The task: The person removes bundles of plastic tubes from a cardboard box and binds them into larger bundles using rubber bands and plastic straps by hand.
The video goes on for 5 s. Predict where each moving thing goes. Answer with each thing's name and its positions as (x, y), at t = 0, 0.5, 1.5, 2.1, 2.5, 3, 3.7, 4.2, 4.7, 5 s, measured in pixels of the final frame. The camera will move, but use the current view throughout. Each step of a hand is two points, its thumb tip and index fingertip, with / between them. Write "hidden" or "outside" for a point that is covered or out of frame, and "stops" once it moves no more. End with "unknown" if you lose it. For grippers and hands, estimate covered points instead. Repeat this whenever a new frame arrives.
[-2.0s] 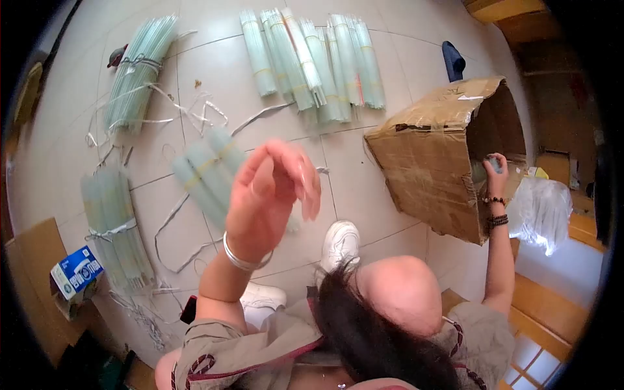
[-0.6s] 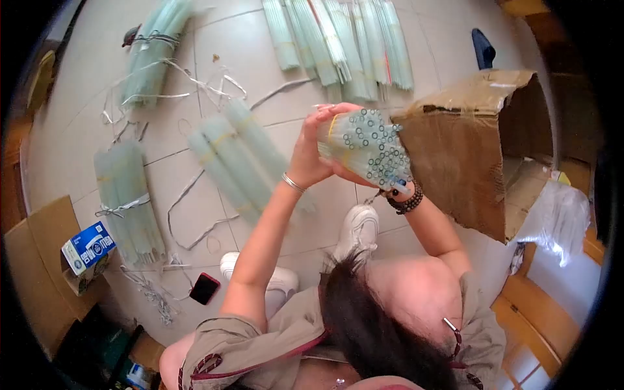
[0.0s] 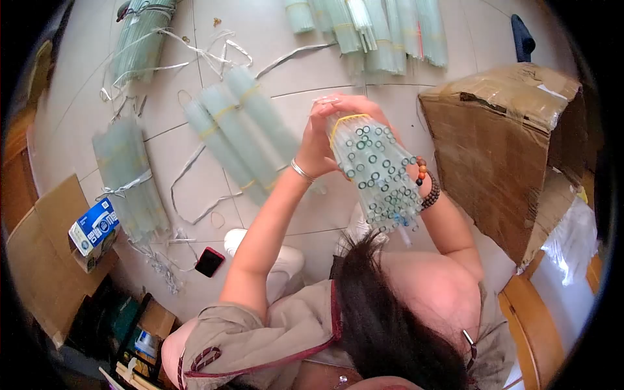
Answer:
pale green tube bundle with yellow bands: (372, 166) (312, 55) outside stops
white tube bundle tied with red strap: hidden hidden hidden hidden hidden hidden hidden (585, 165) (524, 42) (235, 206)
left hand: (340, 142)/(343, 127) (352, 99)/(331, 76) (289, 21)/(271, 10) (315, 25)/(299, 8) (319, 28)/(301, 5) (291, 23)/outside (311, 30)/(293, 1) (391, 64)/(396, 16) unknown
right hand: (333, 167)/(336, 100) (335, 126)/(365, 62) (512, 128)/(510, 130) (505, 131)/(505, 119) (505, 134)/(503, 114) (510, 118)/(504, 119) (504, 128)/(504, 117) unknown

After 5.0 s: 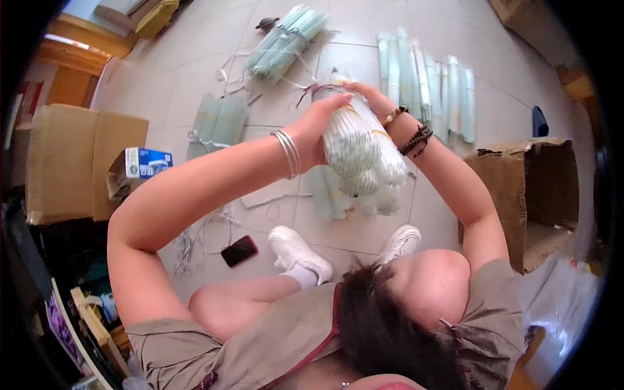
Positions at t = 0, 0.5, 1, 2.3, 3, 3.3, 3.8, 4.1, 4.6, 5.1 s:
white tube bundle tied with red strap: (359, 144) (356, 158) (349, 146) (405, 112) (398, 125) (358, 122) (343, 133) (343, 132) (343, 135) (376, 138)
left hand: (349, 98)/(361, 116) (329, 107)/(348, 114) (342, 112)/(357, 127) (383, 144)/(386, 125) (378, 148)/(378, 132) (366, 152)/(365, 140) (361, 149)/(362, 138) (362, 147)/(364, 136) (362, 148)/(363, 138) (368, 150)/(369, 140)
right hand: (344, 84)/(330, 91) (343, 97)/(330, 104) (358, 97)/(344, 98) (394, 130)/(401, 103) (388, 141)/(388, 105) (386, 141)/(383, 105) (380, 147)/(376, 109) (381, 146)/(377, 107) (378, 146)/(373, 108) (378, 139)/(373, 109)

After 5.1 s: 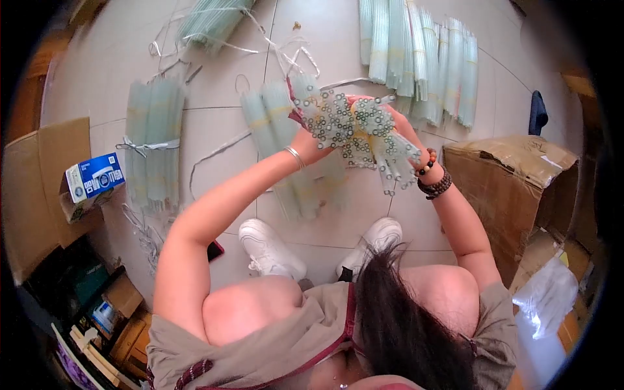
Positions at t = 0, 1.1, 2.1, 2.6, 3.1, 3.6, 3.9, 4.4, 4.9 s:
white tube bundle tied with red strap: (353, 132) (360, 62) hidden (554, 246) (529, 227) (521, 226) stops
left hand: (341, 141)/(343, 127) (349, 131)/(351, 105) (360, 166)/(361, 168) (364, 175)/(364, 175) (355, 180)/(356, 180) (350, 184)/(351, 184) (342, 189)/(342, 189) (352, 185)/(352, 185) (353, 190)/(353, 188)
right hand: (359, 152)/(353, 100) (358, 116)/(358, 87) (579, 237)/(573, 226) (522, 218)/(515, 225) (502, 215)/(498, 216) (506, 172)/(508, 172) (494, 159)/(497, 157) (498, 181)/(489, 178) (508, 166)/(522, 168)

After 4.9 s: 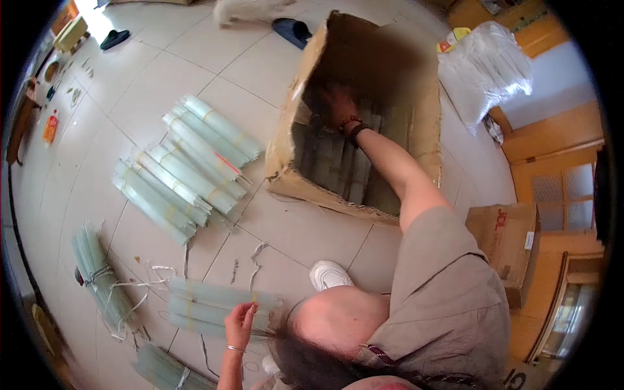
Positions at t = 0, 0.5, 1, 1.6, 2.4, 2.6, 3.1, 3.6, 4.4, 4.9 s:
pale green tube bundle with yellow bands: hidden hidden hidden hidden outside (48, 316) (200, 313) (244, 326) (185, 272) (204, 163)
left hand: (252, 308)/(253, 305) (257, 318)/(257, 314) (245, 323)/(244, 320) (242, 314)/(241, 310) (232, 329)/(229, 322) (207, 345)/(164, 313) (232, 320)/(215, 298) (230, 317)/(200, 301) (246, 316)/(215, 294) (220, 366)/(208, 362)
right hand: (323, 104)/(331, 84) (308, 120)/(310, 109) (318, 122)/(321, 113) (331, 122)/(335, 109) unknown

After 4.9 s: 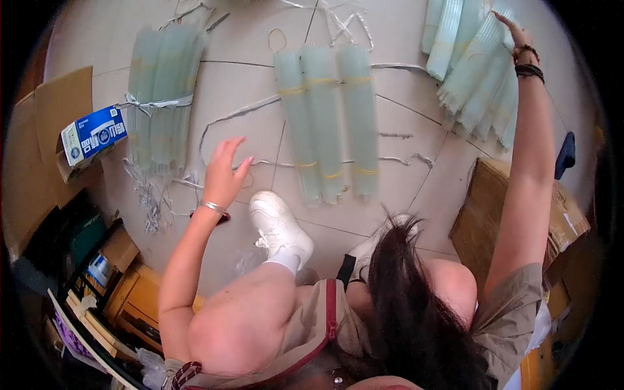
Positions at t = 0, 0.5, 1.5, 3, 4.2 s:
bunch of three banded green tube bundles: (327, 122) (327, 122) (327, 122) (329, 118) (305, 125)
long gray-white plastic strap: (222, 120) (222, 120) (252, 133) (394, 153) (370, 152)
left hand: (250, 158)/(244, 138) (244, 123)/(234, 99) (243, 180)/(254, 176) (351, 90)/(300, 79) (339, 117)/(356, 124)
right hand: (501, 15)/(510, 20) (413, 118)/(412, 110) (394, 89)/(395, 89) (418, 158)/(415, 169) (432, 225)/(440, 214)

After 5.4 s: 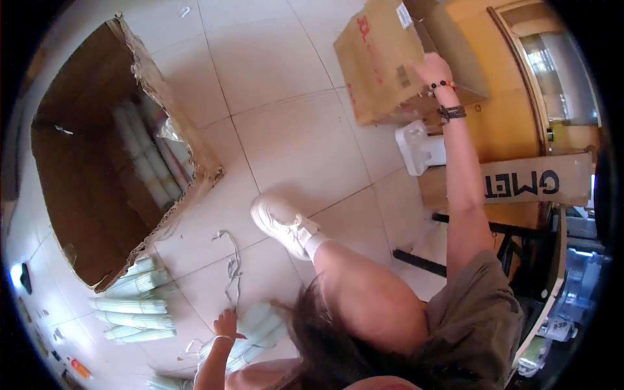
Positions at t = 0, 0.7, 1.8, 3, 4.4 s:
bunch of three banded green tube bundles: (252, 336) (252, 335) (222, 354) (244, 335) (240, 366)
long gray-white plastic strap: (234, 278) (232, 273) (226, 274) (241, 276) (211, 360)
cardboard box with red logo: (405, 63) (386, 79) (379, 82) (307, 123) hidden
left hand: (244, 340)/(234, 317) (245, 340)/(234, 314) (242, 336)/(229, 311) (240, 319)/(233, 311) (259, 370)/(254, 364)
right hand: (409, 62)/(419, 62) (341, 133)/(374, 59) (309, 157)/(294, 145) (210, 239)/(213, 229) (186, 351)/(190, 344)

